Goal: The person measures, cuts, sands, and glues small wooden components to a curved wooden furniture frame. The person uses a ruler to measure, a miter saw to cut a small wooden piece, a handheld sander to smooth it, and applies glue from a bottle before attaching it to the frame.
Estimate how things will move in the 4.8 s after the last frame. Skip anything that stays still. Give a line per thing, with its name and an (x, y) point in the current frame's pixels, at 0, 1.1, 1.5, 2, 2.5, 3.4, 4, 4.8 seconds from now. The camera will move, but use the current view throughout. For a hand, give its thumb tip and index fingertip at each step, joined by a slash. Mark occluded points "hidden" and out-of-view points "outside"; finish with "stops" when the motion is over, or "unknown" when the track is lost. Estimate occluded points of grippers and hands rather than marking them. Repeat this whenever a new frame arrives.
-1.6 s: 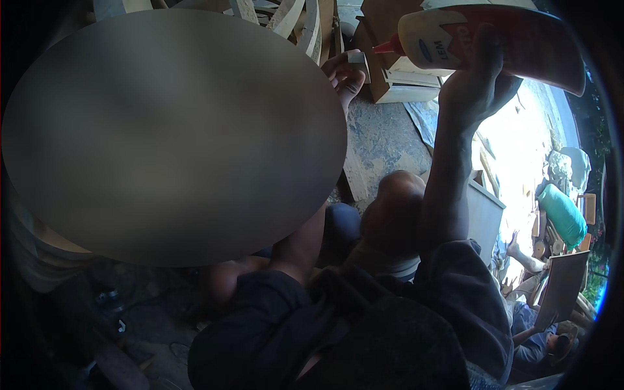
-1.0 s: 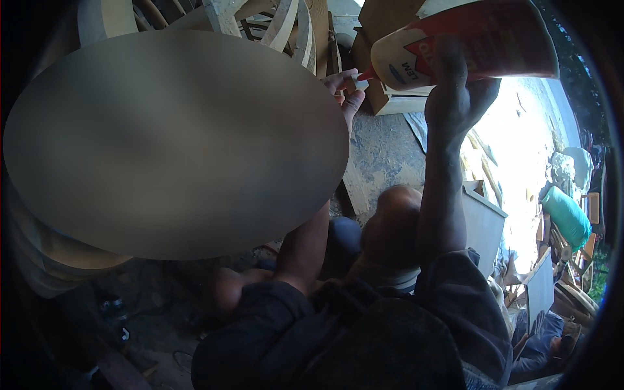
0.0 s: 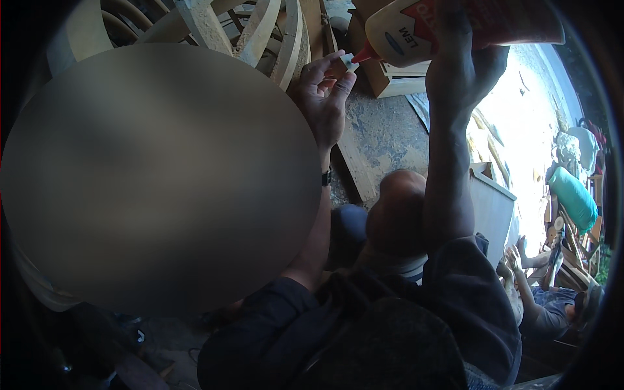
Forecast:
red and white glue bottle: (456, 19) (442, 26) (414, 28) (431, 30) (433, 29) (435, 32) (425, 31) (455, 46)
small wooden block: (342, 65) (349, 68) (348, 73) (352, 69) (351, 69) (353, 69) (345, 77) (373, 93)
left hand: (351, 75)/(343, 54) (353, 77)/(346, 56) (353, 82)/(347, 62) (357, 78)/(351, 58) (356, 78)/(348, 56) (358, 77)/(350, 55) (358, 83)/(352, 62) (384, 101)/(383, 81)
right hand: outside outside (409, 1)/outside outside outside outside (453, 1)/outside (544, 49)/(506, 1)

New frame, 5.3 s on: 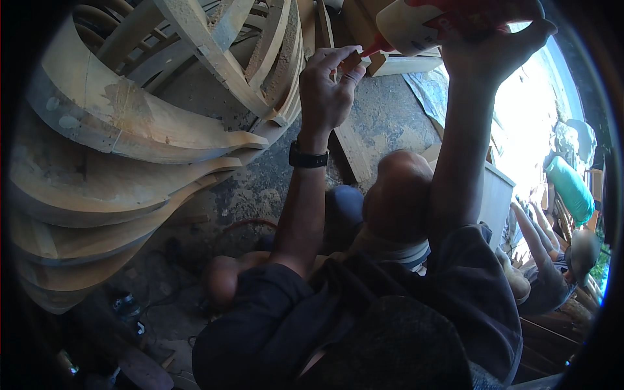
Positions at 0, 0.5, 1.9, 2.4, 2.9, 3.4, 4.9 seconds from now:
red and white glue bottle: (453, 16) (467, 30) (477, 36) (474, 35) (471, 34) stops
small wooden block: (351, 62) (365, 71) (377, 65) (373, 61) (373, 66) (370, 64) (361, 49)
left hand: (362, 67)/(356, 48) (374, 76)/(374, 56) (385, 72)/(378, 49) (377, 68)/(375, 47) (381, 72)/(381, 53) (380, 71)/(378, 54) (347, 51)/(360, 53)

